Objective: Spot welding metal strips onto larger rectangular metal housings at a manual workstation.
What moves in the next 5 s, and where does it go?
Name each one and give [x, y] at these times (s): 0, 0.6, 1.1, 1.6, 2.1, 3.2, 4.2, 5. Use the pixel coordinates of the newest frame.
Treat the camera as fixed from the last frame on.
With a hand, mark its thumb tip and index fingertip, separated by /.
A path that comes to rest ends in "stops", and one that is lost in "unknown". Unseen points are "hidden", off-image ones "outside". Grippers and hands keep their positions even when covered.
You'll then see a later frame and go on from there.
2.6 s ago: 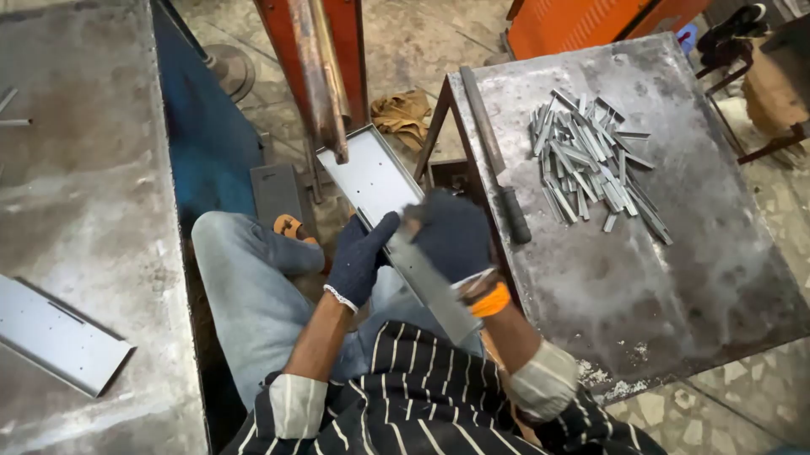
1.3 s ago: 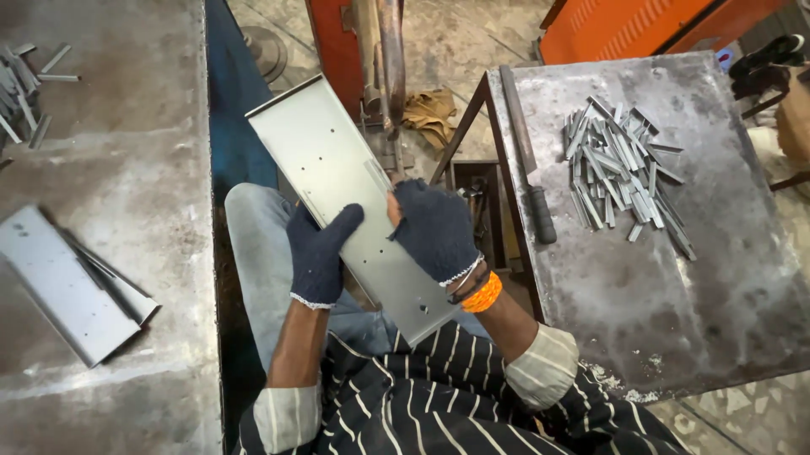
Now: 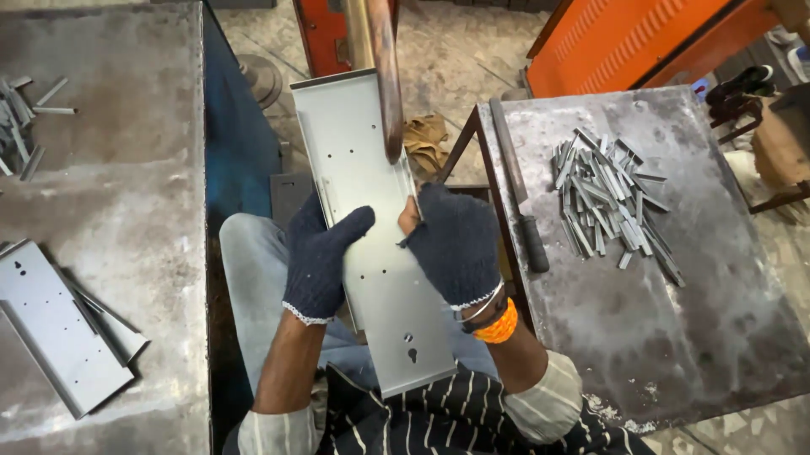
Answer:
rectangular metal housing: [373, 234] [373, 236] [366, 176] [372, 203] [290, 251] outside stops
rectangular metal housing: [58, 329] [58, 329] [58, 329] [58, 329] [58, 329] [58, 329] [137, 227] [437, 264]
flat shiny metal piece: hidden hidden hidden hidden hidden [240, 307] [307, 256] hidden
left hand: [367, 214]/[360, 186] [370, 215]/[361, 186] [360, 151]/[358, 127] [367, 181]/[363, 153] [287, 229]/[268, 209] [97, 300]/[125, 269] [117, 242]/[117, 231] [428, 236]/[433, 230]
right hand: [406, 202]/[423, 212] [409, 204]/[424, 217] [410, 204]/[424, 199] [415, 241]/[425, 236] [333, 226]/[355, 235] [251, 313]/[253, 310] [315, 256]/[321, 247] [577, 236]/[594, 235]

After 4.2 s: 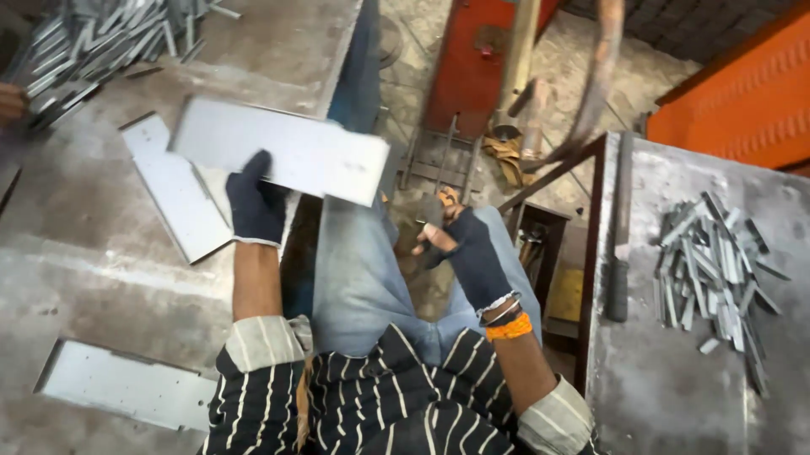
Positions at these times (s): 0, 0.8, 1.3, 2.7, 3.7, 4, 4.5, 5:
rectangular metal housing: [278, 149] [537, 282] [567, 269] [522, 240] [550, 229] [566, 201] [585, 152] [562, 200]
small metal strip: hidden hidden [613, 258] [559, 219] [580, 195] [600, 168] [601, 161] [581, 201]
left hand: [262, 156]/[263, 147] [529, 251]/[532, 247] [554, 256]/[554, 255] [507, 250]/[498, 239] [531, 217]/[526, 199] [542, 191]/[537, 178] [552, 138]/[553, 122] [528, 184]/[527, 163]
right hand: [428, 231]/[433, 224] [667, 306]/[687, 313] [618, 278]/[631, 285] [554, 255]/[562, 221] [566, 220]/[579, 236] [585, 198]/[600, 209] [580, 208]/[596, 209] [567, 256]/[575, 245]

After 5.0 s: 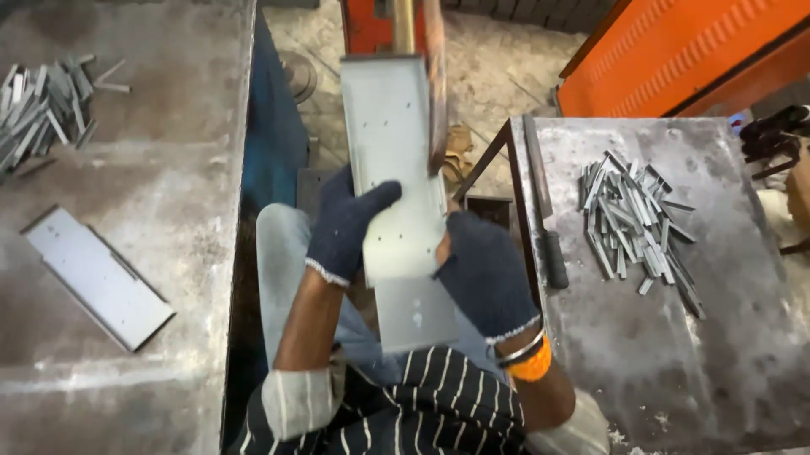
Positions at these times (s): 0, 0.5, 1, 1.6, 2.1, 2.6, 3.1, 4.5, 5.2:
rectangular metal housing: [397, 202] [274, 263] [124, 431] outside stops
rectangular metal housing: hidden [74, 266] [74, 266] [74, 266] [103, 266] [161, 202] [390, 232] [504, 244] [419, 258]
flat shiny metal piece: hidden hidden [305, 301] [297, 317] [322, 295] [352, 269] hidden [465, 260] hidden
small metal strip: hidden hidden hidden hidden hidden hidden hidden [438, 237] [402, 239]
left hand: [394, 188]/[393, 167] [278, 238]/[258, 212] [129, 446]/[115, 437] [156, 265]/[190, 255] [154, 278]/[164, 256] [141, 212]/[165, 199] [366, 210]/[369, 198] [451, 239]/[449, 232] [401, 253]/[398, 241]
right hand: [442, 249]/[447, 237] [351, 275]/[372, 272] [313, 314]/[325, 307] [304, 323]/[316, 326] [329, 305]/[341, 302] [357, 278]/[362, 276] [558, 239]/[566, 249] [470, 263]/[472, 254] [413, 246]/[419, 243]

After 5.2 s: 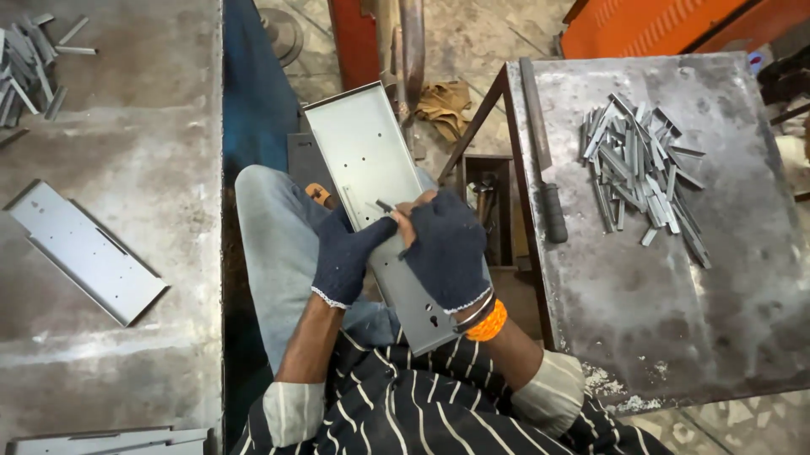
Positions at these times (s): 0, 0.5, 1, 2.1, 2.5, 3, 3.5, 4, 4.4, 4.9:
rectangular metal housing: [382, 217] [376, 216] [379, 213] [387, 185] [394, 182] [385, 129] [390, 158] [290, 206] [126, 408] [104, 430]
flat shiny metal piece: hidden hidden hidden hidden hidden hidden hidden hidden [310, 262] [287, 255]
small metal strip: [386, 207] [414, 187] [413, 178] [426, 130] [432, 127] [430, 115] [431, 143] hidden hidden hidden
left hand: [387, 223]/[385, 210] [381, 226]/[373, 211] [378, 221]/[367, 204] [383, 163]/[377, 145] [387, 158]/[383, 138] [375, 102]/[379, 88] [380, 130]/[379, 111] [274, 202]/[260, 188] [148, 326]/[129, 320] [96, 365]/[82, 368]
right hand: [397, 214]/[404, 210] [417, 208]/[430, 188] [419, 211]/[418, 168] [420, 159]/[440, 162] [428, 157]/[445, 162] [427, 163]/[441, 157] [429, 192]/[440, 175] [338, 226]/[350, 211] [323, 273]/[336, 268] [297, 268]/[314, 260]

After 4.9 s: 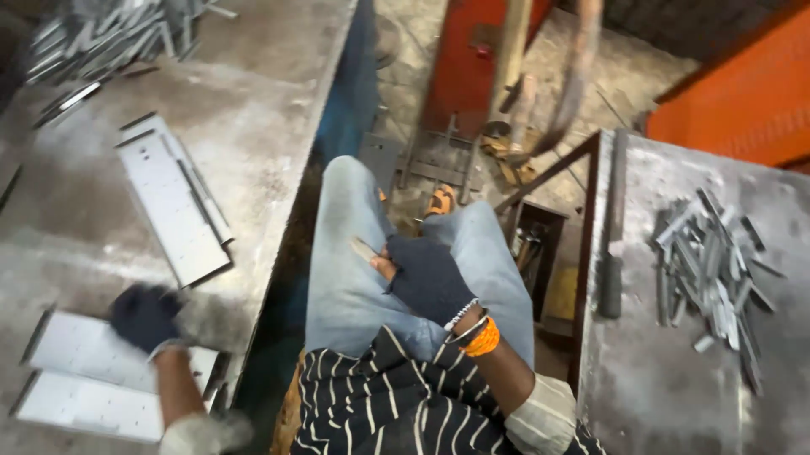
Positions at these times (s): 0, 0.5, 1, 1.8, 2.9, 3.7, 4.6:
rectangular metal housing: [172, 210] [172, 210] [175, 179] [485, 257] [490, 247] [467, 237] [518, 222]
flat shiny metal piece: [366, 250] [364, 263] [371, 262] hidden [498, 248] hidden hidden
small metal strip: hidden hidden hidden hidden hidden [488, 229] [556, 180]
left hand: [153, 288]/[141, 288] [174, 225]/[193, 202] [160, 217]/[167, 201] [484, 232]/[487, 220] [482, 239]/[486, 235] [461, 237]/[455, 224] [501, 196]/[500, 176]
right hand: [371, 265]/[386, 263] [372, 277]/[388, 278] [380, 276]/[393, 278] [637, 273]/[652, 284] [490, 256]/[512, 254] [490, 244]/[495, 234] [539, 209]/[554, 218]

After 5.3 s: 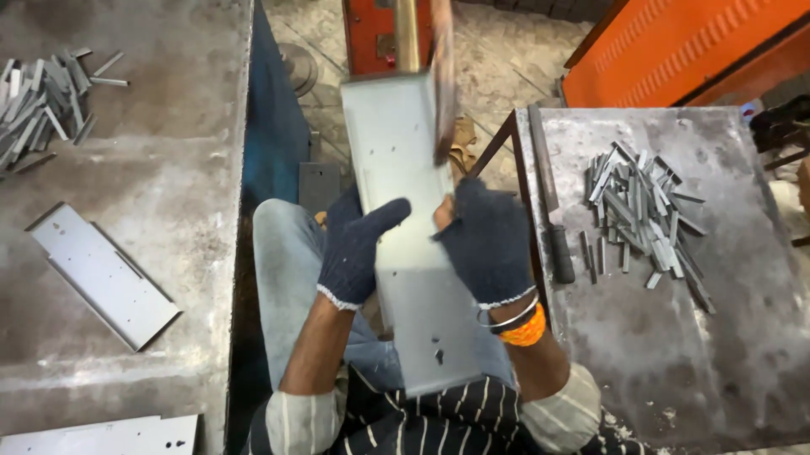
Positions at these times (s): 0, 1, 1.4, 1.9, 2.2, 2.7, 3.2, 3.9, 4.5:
rectangular metal housing: [103, 277] [103, 277] [103, 277] [103, 277] [103, 277] [103, 277] [169, 276] [235, 214] [483, 282]
rectangular metal housing: [409, 234] [406, 186] [368, 205] [173, 387] outside outside outside outside hidden
flat shiny metal piece: hidden hidden hidden [256, 331] [245, 340] [273, 319] [278, 307] [398, 240] hidden
left hand: [402, 207]/[402, 192] [401, 157]/[404, 135] [357, 183]/[354, 166] [149, 387]/[140, 389] outside [127, 271]/[161, 244] [202, 284]/[210, 264] [207, 240]/[215, 237] [438, 241]/[441, 240]
right hand: [438, 207]/[452, 209] [450, 220]/[464, 222] [400, 213]/[432, 226] [267, 339]/[281, 328] [255, 348]/[264, 338] [283, 328]/[292, 324] [286, 315]/[295, 314] [407, 253]/[404, 250] [590, 256]/[605, 258]

